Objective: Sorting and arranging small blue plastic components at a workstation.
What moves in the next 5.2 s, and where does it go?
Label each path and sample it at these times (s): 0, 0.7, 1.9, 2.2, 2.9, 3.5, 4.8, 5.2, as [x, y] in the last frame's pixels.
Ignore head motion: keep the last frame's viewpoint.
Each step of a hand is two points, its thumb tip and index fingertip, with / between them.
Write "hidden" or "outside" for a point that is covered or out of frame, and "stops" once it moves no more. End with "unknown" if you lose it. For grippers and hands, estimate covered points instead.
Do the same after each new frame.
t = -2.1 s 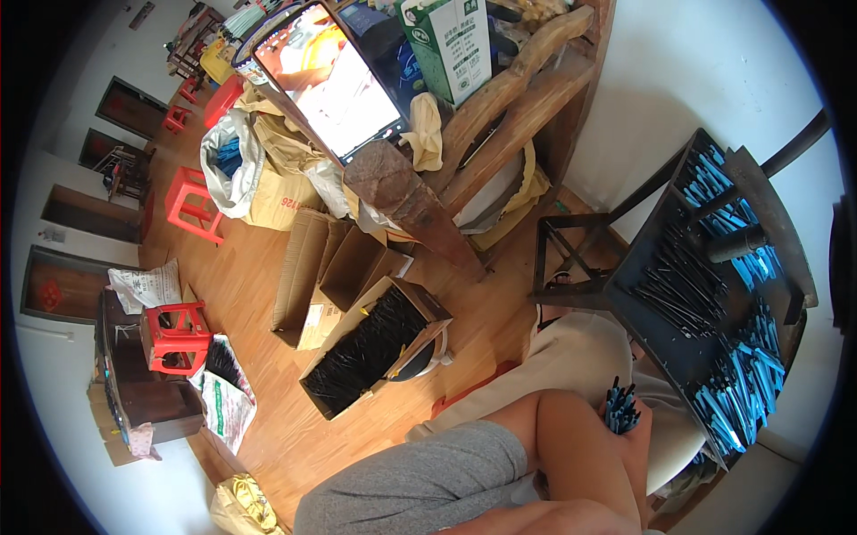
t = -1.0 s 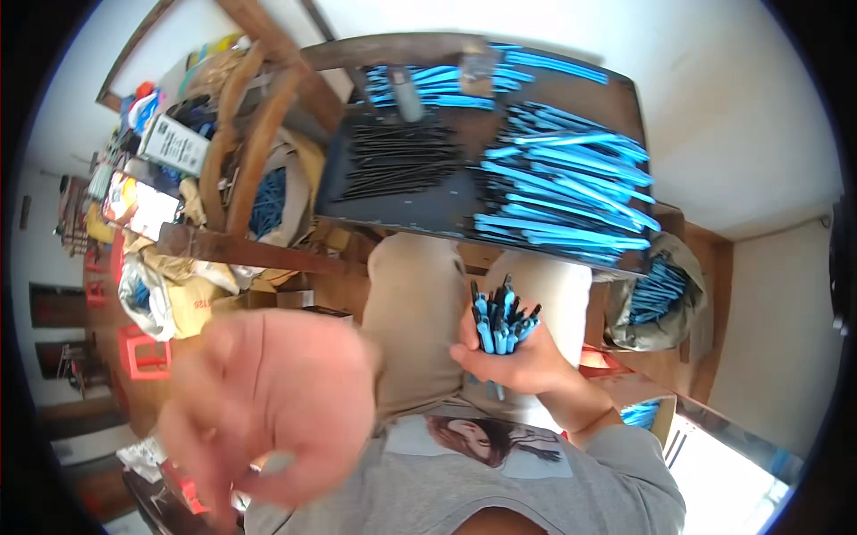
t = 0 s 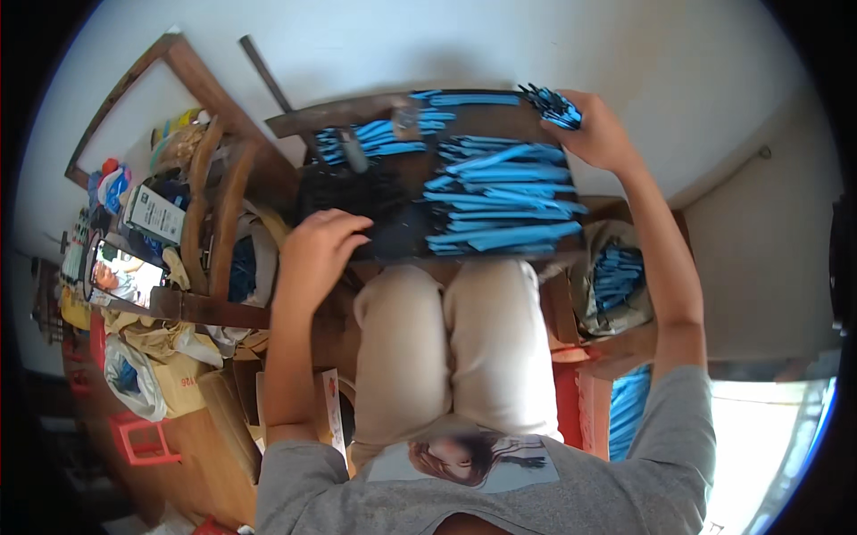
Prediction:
bundle of blue and black plastic strips: [554, 108] [523, 104] [594, 135] [587, 239] [501, 232] [546, 197] [474, 156] [478, 156]
blue plastic strip: [475, 102] [486, 100] [527, 119] [469, 237] [458, 213] [484, 193] [438, 147] [442, 147]
thin black plastic stick: hidden hidden hidden [433, 236] [391, 225] [379, 154] [415, 133] [419, 133]
left hand: [360, 241]/[364, 221] [356, 233]/[369, 214] [385, 226]/[370, 194] [457, 258]/[450, 225] [404, 230]/[422, 254] [381, 151]/[391, 147] [413, 144]/[416, 140] [413, 145]/[418, 134]
right hand: [553, 124]/[549, 108] [520, 111]/[521, 101] [584, 144]/[590, 138] [577, 256]/[571, 230] [503, 222]/[483, 173] [500, 191]/[496, 176] [488, 172]/[456, 136] [490, 170]/[459, 137]

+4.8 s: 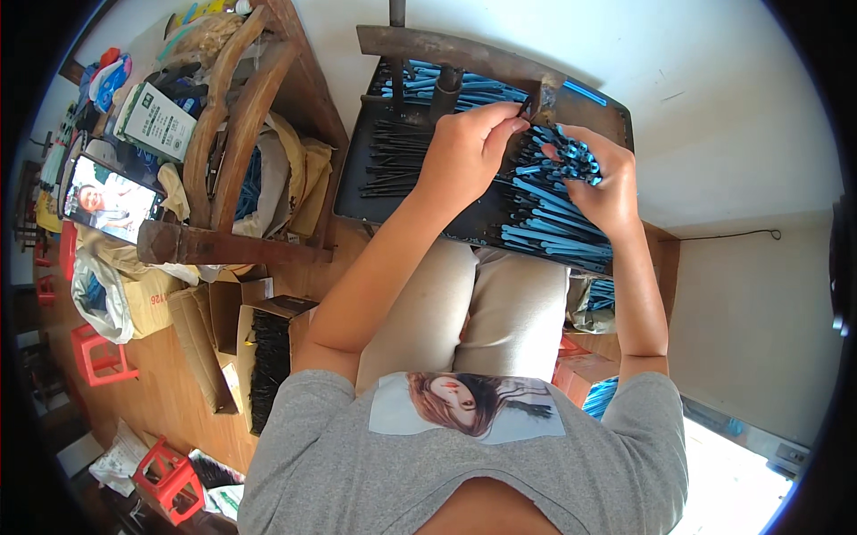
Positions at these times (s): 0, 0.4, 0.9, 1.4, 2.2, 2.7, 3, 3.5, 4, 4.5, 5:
bundle of blue and black plastic strips: [569, 156] [572, 157] [573, 191] [665, 200] [603, 101] [604, 102] [611, 112] [661, 139] [670, 297] [654, 313] [570, 349]
blue plastic strip: [584, 92] [584, 92] [584, 92] [584, 92] [587, 99] [587, 101] [591, 106] [623, 89] [590, 260] [572, 276] [586, 314]
thin black plastic stick: [522, 110] [525, 111] [525, 127] hidden hidden hidden hidden hidden hidden hidden hidden
thin black plastic stick: hidden hidden hidden hidden hidden hidden hidden hidden hidden [449, 255] [480, 280]
left hand: [517, 122]/[519, 116] [515, 122]/[522, 111] [521, 165]/[540, 148] [500, 199]/[528, 181] [429, 203]/[446, 190] [432, 204]/[443, 199] [431, 199]/[436, 192] [433, 179]/[449, 159] [541, 274]/[532, 224] [488, 273]/[472, 270] [504, 305]/[502, 311]
right hand: [574, 176]/[560, 130] [576, 175]/[560, 131] [565, 196]/[549, 139] [631, 170]/[640, 166] [605, 112]/[604, 93] [607, 110]/[612, 99] [611, 121]/[615, 114] [647, 135]/[658, 141] [642, 298]/[652, 279] [649, 318]/[655, 278] [590, 342]/[592, 300]

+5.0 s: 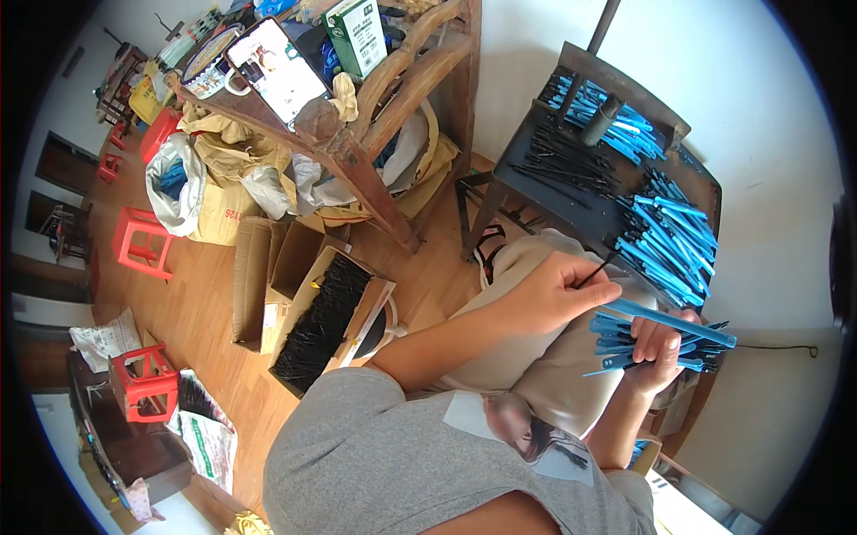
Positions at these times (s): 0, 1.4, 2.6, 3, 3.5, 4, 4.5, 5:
bundle of blue and black plastic strips: [656, 346] [695, 342] [682, 223] [680, 211] [677, 208] [678, 209] [688, 211] [706, 217]
blue plastic strip: [672, 322] [699, 313] [665, 185] [663, 180] [659, 178] [660, 178] hidden hidden
thin black plastic stick: [597, 270] [689, 101] [647, 153] [649, 152] [652, 155] [653, 156] hidden hidden
left hand: [612, 295]/[606, 305] [678, 125]/[677, 120] [642, 163]/[641, 160] [644, 164]/[645, 160] [645, 164]/[648, 160] [646, 166]/[648, 162] [649, 176]/[657, 164] [654, 205]/[664, 193]
right hand: [675, 340]/[681, 307] [692, 317]/[703, 290] [674, 235]/[679, 200] [675, 224]/[677, 189] [672, 217]/[674, 187] [672, 218]/[672, 188] [661, 192]/[674, 176] [688, 185]/[688, 184]

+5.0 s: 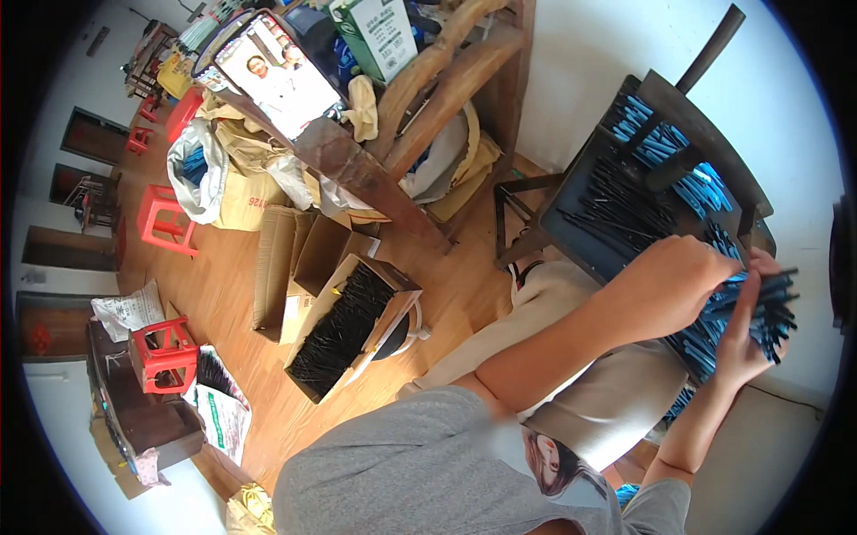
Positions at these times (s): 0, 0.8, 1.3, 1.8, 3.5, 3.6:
bundle of blue and black plastic strips: [761, 308] [782, 295] [763, 245] [756, 246] [763, 283] [763, 283]
left hand: [712, 285]/[727, 273] [674, 363]/[682, 329] [696, 299]/[705, 270] [707, 276]/[716, 270] [661, 330]/[672, 307] [659, 329]/[670, 306]
right hand: [754, 270]/[754, 270] [772, 294]/[780, 286] [757, 250]/[761, 239] [748, 249]/[754, 239] [687, 340]/[722, 275] [679, 344]/[713, 279]

